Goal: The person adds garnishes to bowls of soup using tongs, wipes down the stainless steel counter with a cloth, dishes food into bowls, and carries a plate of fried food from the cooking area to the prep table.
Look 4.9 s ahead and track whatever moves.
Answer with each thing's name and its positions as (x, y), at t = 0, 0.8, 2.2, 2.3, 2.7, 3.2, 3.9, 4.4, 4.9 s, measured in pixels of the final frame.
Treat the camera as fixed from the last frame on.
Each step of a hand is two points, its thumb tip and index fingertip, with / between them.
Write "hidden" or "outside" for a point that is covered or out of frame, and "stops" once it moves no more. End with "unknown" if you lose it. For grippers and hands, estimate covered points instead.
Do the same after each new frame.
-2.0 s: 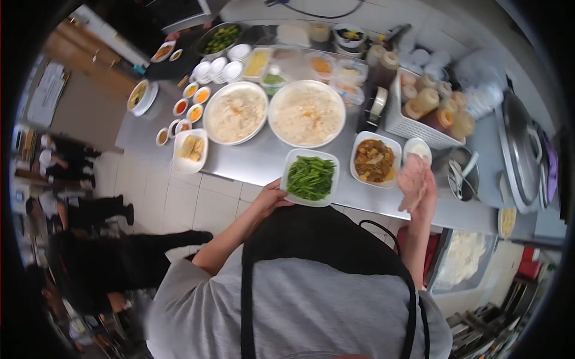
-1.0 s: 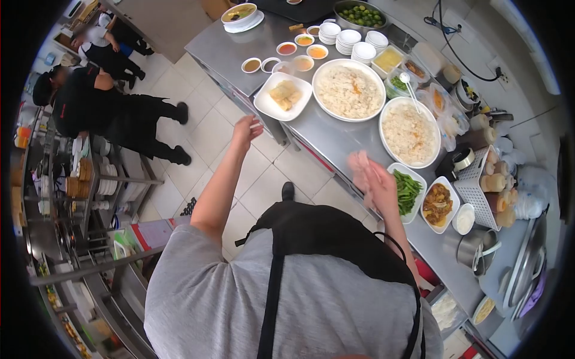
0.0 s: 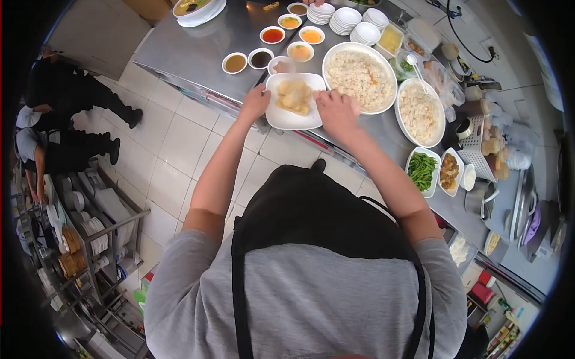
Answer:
pink cloth: (351, 106) (354, 132) (282, 99) (271, 96) (365, 148) (333, 168) (289, 195) (180, 69) (155, 29)
white square dish of fried food: (295, 101) (301, 109) (245, 134) (250, 133) (323, 137) (383, 143) stops
left hand: (269, 90)/(268, 87) (279, 117)/(279, 108) (227, 152)/(225, 137) (231, 151)/(230, 135) (298, 142)/(300, 128) (367, 154)/(358, 140) (230, 189)/(231, 188) (171, 225)/(174, 227) (167, 192)/(169, 193)
right hand: (326, 106)/(321, 96) (325, 129)/(328, 122) (278, 120)/(281, 96) (276, 120)/(277, 96) (369, 161)/(373, 143) (389, 211)/(392, 202) (286, 183)/(281, 184) (180, 89)/(186, 63) (148, 39)/(154, 26)

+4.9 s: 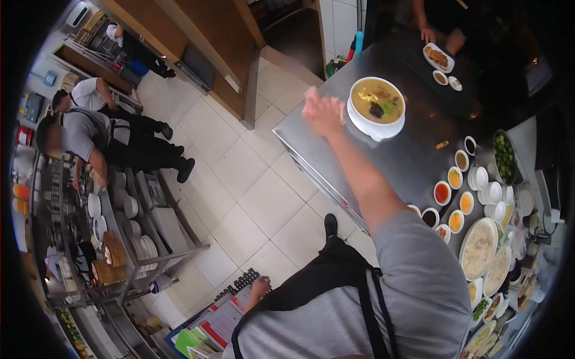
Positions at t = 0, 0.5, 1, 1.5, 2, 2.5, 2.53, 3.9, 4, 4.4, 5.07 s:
pink cloth: (314, 102) (294, 145) (366, 230) (411, 317) (432, 333) (454, 307) (453, 302) (442, 255) stops
left hand: (269, 278)/(269, 278) (270, 244)/(268, 243) (294, 220)/(295, 218) (391, 350)/(409, 349) (429, 356)/(438, 356) (476, 322)/(479, 317) (478, 318)/(482, 313) (500, 291)/(508, 284) unknown
right hand: (303, 113)/(311, 96) (296, 159)/(289, 144) (372, 268)/(379, 257) (417, 350)/(423, 344) (448, 347)/(453, 343) (479, 325)/(475, 321) (479, 323)/(475, 318) unknown

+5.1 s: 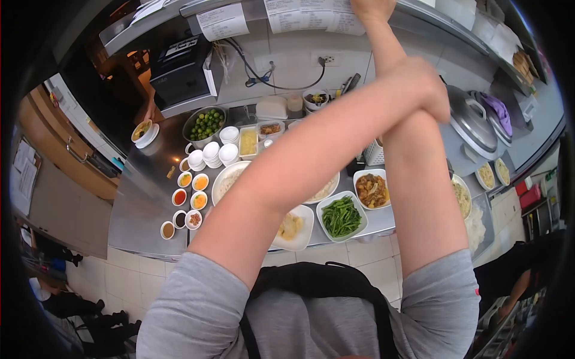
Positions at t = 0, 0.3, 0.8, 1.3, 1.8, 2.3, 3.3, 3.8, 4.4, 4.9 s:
small brown clip: hidden hidden hidden hidden hidden hidden hidden hidden (377, 241) (452, 203)
left hand: (438, 117)/(424, 106) (451, 250)/(447, 225) (400, 59)/(411, 50) (399, 113)/(420, 115) (437, 248)/(451, 246) (438, 331)/(428, 322) (208, 325)/(204, 320) (235, 320)/(233, 314) (243, 309)/(240, 304) (285, 290)/(278, 286)
right hand: outside outside outside outside outside outside (362, 247)/(359, 249) (367, 232)/(365, 230) (391, 243)/(389, 244) (463, 203)/(463, 205)

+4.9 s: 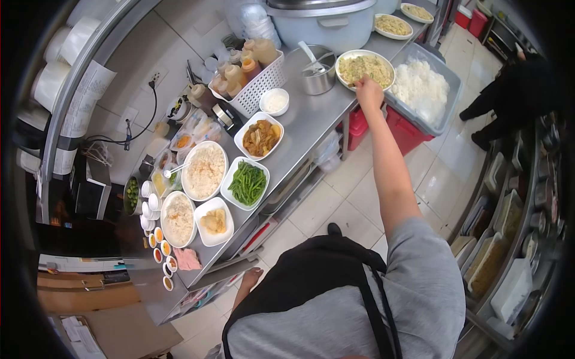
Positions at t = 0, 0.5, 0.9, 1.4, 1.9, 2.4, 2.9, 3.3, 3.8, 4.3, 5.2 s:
white rice paddle: (309, 55) (309, 55) (309, 55) (304, 56) (344, 28) (383, 71) (372, 67) (383, 59) (384, 54) (362, 51) (373, 49)
small brown clip: (353, 85) (335, 67) hidden hidden hidden (355, 55) stops
left hand: (263, 268)/(259, 267) (265, 274)/(262, 273) (269, 224)/(267, 227) (326, 154)/(327, 149) (352, 81)/(347, 82) (352, 80)/(350, 78) stops
right hand: (358, 79)/(362, 80) (339, 66)/(346, 65) (309, 62)/(310, 61) (305, 51)/(304, 52) (367, 16)/(356, 16) (402, 67)/(402, 67) (387, 61)/(388, 61) (403, 64)/(400, 64) (395, 56)/(393, 55) (377, 54)/(376, 54) (384, 52)/(383, 50)

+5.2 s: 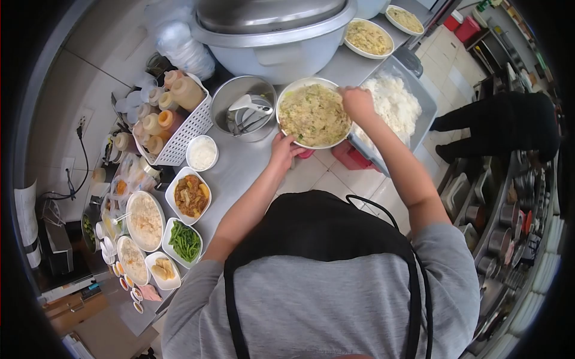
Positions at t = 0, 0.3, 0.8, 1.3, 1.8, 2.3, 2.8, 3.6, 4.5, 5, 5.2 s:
pink cloth: (150, 293) (150, 293) (150, 293) (150, 293) (150, 293) (150, 293) (150, 293) (143, 298) (302, 210) (342, 79) (345, 83)
white rice paddle: (331, 90) (368, 109) (351, 113) (351, 110) (350, 127) (348, 127) (254, 87) (255, 98) stops
small brown clip: (284, 133) (284, 133) (284, 133) (284, 133) (284, 133) (284, 133) hidden hidden hidden hidden (305, 132)
left hand: (296, 134)/(295, 127) (307, 136)/(301, 130) (307, 138)/(302, 131) (307, 139)/(302, 130) (307, 140)/(305, 130) (306, 140)/(303, 131) (283, 149)/(285, 143) (149, 293)/(147, 292) (240, 227)/(239, 215) (305, 137)/(306, 134) (305, 139)/(300, 132)
right hand: (346, 96)/(344, 92) (371, 134)/(373, 128) (349, 130)/(350, 129) (354, 132)/(353, 129) (347, 155)/(350, 146) (344, 161)/(345, 151) (263, 94)/(262, 84) (210, 198)/(205, 192) (318, 190)/(312, 181) (344, 78)/(337, 70) (344, 84)/(337, 78)

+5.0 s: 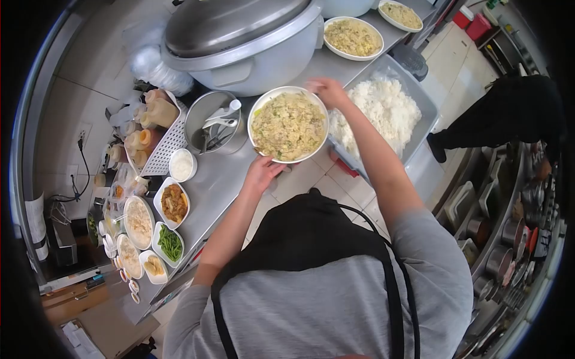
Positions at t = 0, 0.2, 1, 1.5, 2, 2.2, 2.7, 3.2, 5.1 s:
pink cloth: (314, 87) (317, 91) (336, 186) (336, 195) (336, 205) (335, 209) (348, 74) (350, 78) (319, 116)
round white bowl of fried rice with vegetables: (287, 125) (289, 124) (295, 133) (335, 164) (303, 160) (299, 162) (272, 175) (255, 177) (256, 176)
small brown clip: hidden (257, 152) (269, 163) (279, 172) (249, 176) (250, 184) (245, 215) (235, 214) (233, 214)
left hand: (272, 152)/(275, 148) (272, 154)/(271, 145) (277, 162)/(283, 147) (293, 189)/(307, 174) (264, 190)/(277, 172) (266, 193)/(274, 178) (264, 216)/(261, 200) (248, 215)/(246, 205) (210, 215)/(214, 219)
right hand: (318, 85)/(310, 77) (317, 92)/(310, 86) (351, 178)/(336, 167) (354, 176)/(336, 165) (334, 151)/(315, 147) (333, 169)/(313, 172) (351, 67)/(355, 55) (280, 152)/(275, 148) (313, 122)/(307, 110)

